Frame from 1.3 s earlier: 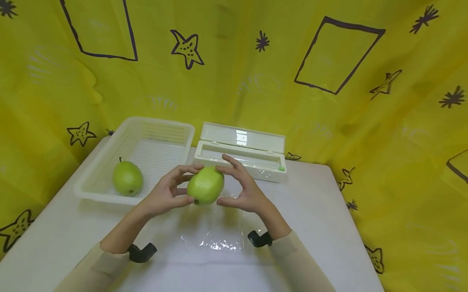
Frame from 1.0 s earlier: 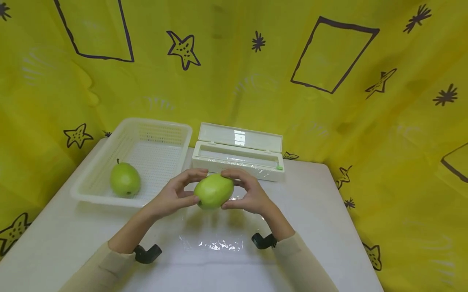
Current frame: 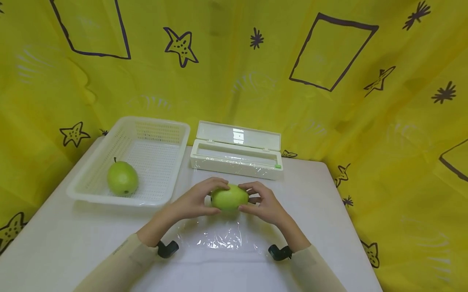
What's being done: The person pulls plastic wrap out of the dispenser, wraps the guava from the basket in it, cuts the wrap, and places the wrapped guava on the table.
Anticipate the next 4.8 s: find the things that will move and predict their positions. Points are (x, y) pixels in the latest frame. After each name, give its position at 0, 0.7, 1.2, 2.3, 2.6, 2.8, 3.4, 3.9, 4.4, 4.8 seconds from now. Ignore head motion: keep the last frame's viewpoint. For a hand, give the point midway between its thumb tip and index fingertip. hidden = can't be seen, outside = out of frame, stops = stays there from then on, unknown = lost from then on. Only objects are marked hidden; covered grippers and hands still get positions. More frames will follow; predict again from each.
green guava: (230, 198) (229, 207) (230, 207) (229, 208) (229, 208) (229, 208) (229, 208) (226, 205) (226, 197) (227, 198)
left hand: (228, 201) (226, 208) (228, 209) (210, 215) (193, 237) (187, 248) (193, 243) stops
right hand: (242, 198) (241, 206) (242, 206) (255, 214) (262, 239) (266, 255) (257, 235) (232, 206) (233, 199) (235, 198)

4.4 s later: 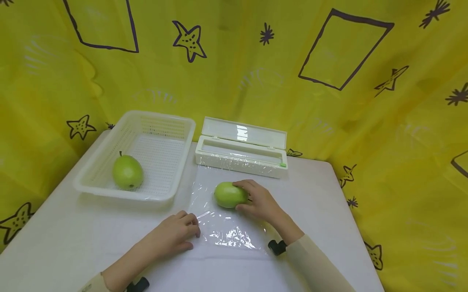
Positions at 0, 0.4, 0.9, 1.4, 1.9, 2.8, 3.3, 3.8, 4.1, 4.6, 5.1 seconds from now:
clear plastic wrap sheet: (233, 212) (233, 212) (233, 212) (232, 211) (233, 208) (238, 195) (238, 189) (239, 184) stops
left hand: (198, 242) (198, 242) (196, 241) (181, 242) (184, 231) (195, 212) (197, 205) (200, 191) (201, 184) (201, 176) (203, 170)
right hand: (237, 196) (240, 196) (262, 220) (272, 254) (277, 245) (284, 217) (285, 207) (284, 195) (280, 188) (277, 179) (275, 175)

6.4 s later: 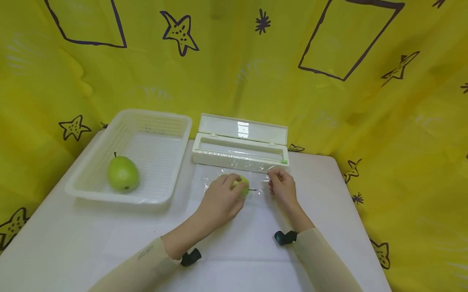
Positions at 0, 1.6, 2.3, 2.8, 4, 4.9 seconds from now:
right hand: (273, 174) (274, 186) (243, 191) (239, 192) stops

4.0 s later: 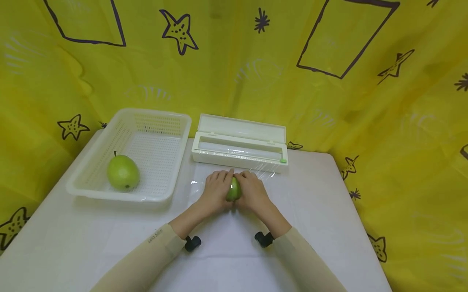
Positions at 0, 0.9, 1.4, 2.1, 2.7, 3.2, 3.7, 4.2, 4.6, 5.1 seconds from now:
left hand: (236, 187) (237, 185) (220, 197) (225, 180) (219, 172) (235, 187) stops
right hand: (237, 190) (239, 191) (231, 188) (230, 189) (229, 188) (235, 185) (237, 180) (256, 194) (249, 188) (248, 188)

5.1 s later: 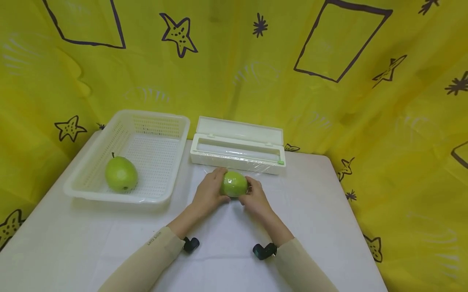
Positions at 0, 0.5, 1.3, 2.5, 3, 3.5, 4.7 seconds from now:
green guava: (233, 184) (233, 184) (229, 184) (231, 178) (234, 176) (233, 173) (230, 172)
clear plastic wrap sheet: (235, 178) (235, 178) (230, 175) (233, 172) (235, 171) (234, 168) (231, 168)
left hand: (232, 186) (232, 187) (230, 186) (232, 181) (233, 175) stops
right hand: (246, 189) (248, 189) (232, 186) (233, 177) (240, 179) (237, 176) (236, 174)

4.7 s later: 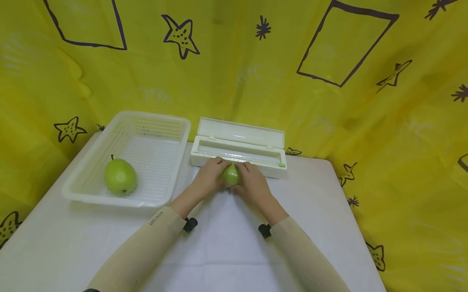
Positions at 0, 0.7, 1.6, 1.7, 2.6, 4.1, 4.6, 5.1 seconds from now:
left hand: (232, 175) (234, 173) (234, 174) (234, 174) (233, 175) (233, 173) (207, 185) (219, 170)
right hand: (237, 177) (236, 176) (256, 189) (253, 190) (247, 176) (243, 178) (235, 178) (234, 178)

